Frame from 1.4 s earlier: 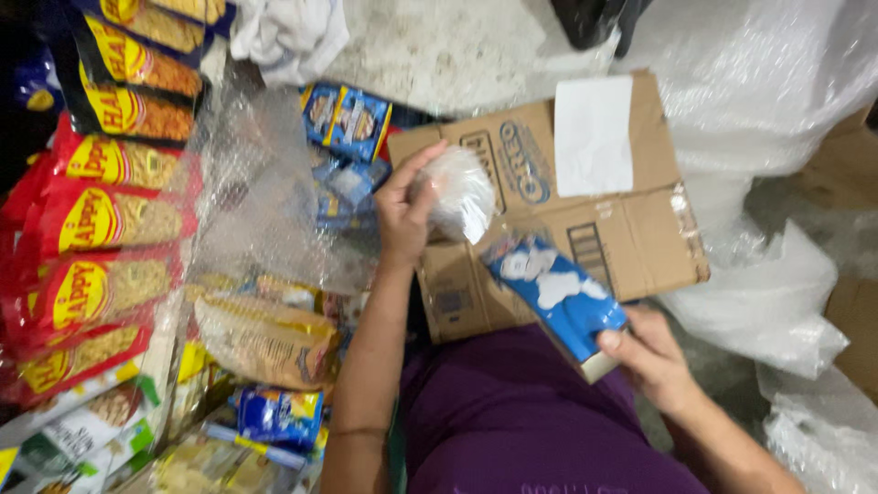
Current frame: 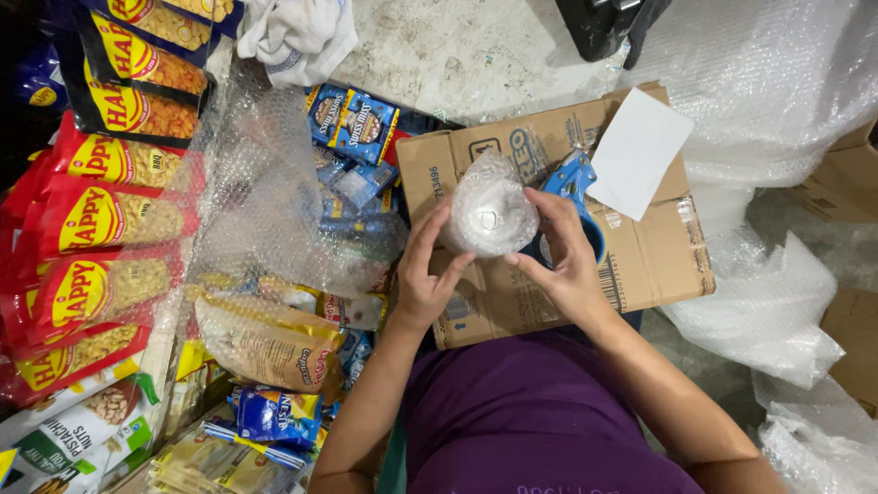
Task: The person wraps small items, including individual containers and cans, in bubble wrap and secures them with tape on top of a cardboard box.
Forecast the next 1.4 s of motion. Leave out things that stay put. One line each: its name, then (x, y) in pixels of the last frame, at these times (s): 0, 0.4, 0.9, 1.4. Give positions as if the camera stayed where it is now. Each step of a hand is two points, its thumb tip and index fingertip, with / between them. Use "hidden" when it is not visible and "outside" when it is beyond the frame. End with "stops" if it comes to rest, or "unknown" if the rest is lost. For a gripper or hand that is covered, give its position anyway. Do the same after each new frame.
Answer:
bubble-wrapped can: (488, 211) (479, 229) (473, 212) (472, 219)
left hand: (478, 258)/(448, 207) (475, 269)/(436, 218) (462, 244)/(434, 214) (473, 249)/(460, 232)
right hand: (504, 265)/(530, 193) (499, 268)/(535, 154) (491, 248)/(511, 196) (491, 240)/(497, 207)

